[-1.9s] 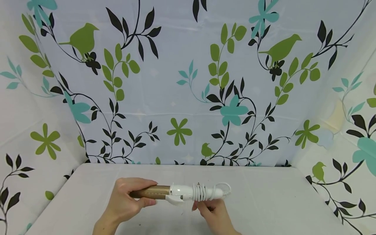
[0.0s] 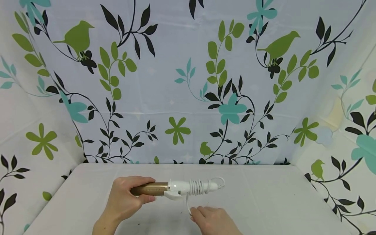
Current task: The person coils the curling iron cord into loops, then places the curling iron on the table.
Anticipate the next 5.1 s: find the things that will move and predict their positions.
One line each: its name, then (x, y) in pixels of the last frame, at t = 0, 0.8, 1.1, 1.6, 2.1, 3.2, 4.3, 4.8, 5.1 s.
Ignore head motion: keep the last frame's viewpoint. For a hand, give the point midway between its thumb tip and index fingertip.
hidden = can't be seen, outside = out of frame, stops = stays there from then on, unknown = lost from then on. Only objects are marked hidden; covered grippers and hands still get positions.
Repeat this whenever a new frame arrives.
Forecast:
white and gold curling iron with cord: (176, 188) (177, 187) (177, 186) (176, 186) (177, 185) (176, 187) (178, 194) (178, 197) (177, 194)
left hand: (152, 190) (153, 190) (154, 189) (153, 189) (154, 189) (155, 192) (155, 195) stops
right hand: (186, 219) (190, 217) (201, 212) (208, 206) (205, 200) (196, 184) (196, 171) (193, 178) (190, 189)

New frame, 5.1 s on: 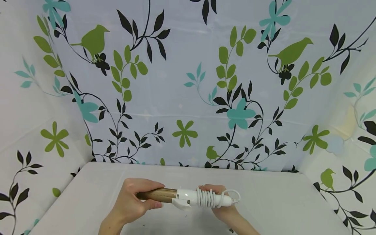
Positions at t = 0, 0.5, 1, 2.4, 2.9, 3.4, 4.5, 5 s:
white and gold curling iron with cord: (184, 196) (183, 192) (183, 191) (183, 189) (183, 189) (184, 191) (186, 200) (187, 203)
right hand: (196, 192) (192, 206) (195, 207) (203, 233) (197, 234) (201, 217) (203, 180) (201, 186)

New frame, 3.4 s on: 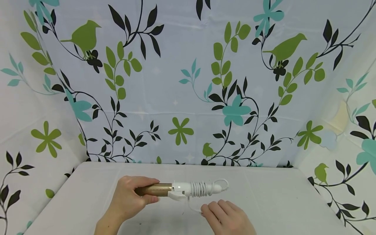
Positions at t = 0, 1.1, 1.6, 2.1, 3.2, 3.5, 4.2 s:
white and gold curling iron with cord: (180, 189) (182, 198) (183, 201) (182, 197) (189, 189) (195, 190) hidden
left hand: (156, 191) (159, 198) (159, 199) (159, 196) (168, 191) (174, 195) unknown
right hand: (197, 215) (199, 177) (197, 183) (190, 200) (189, 206) (193, 206) unknown

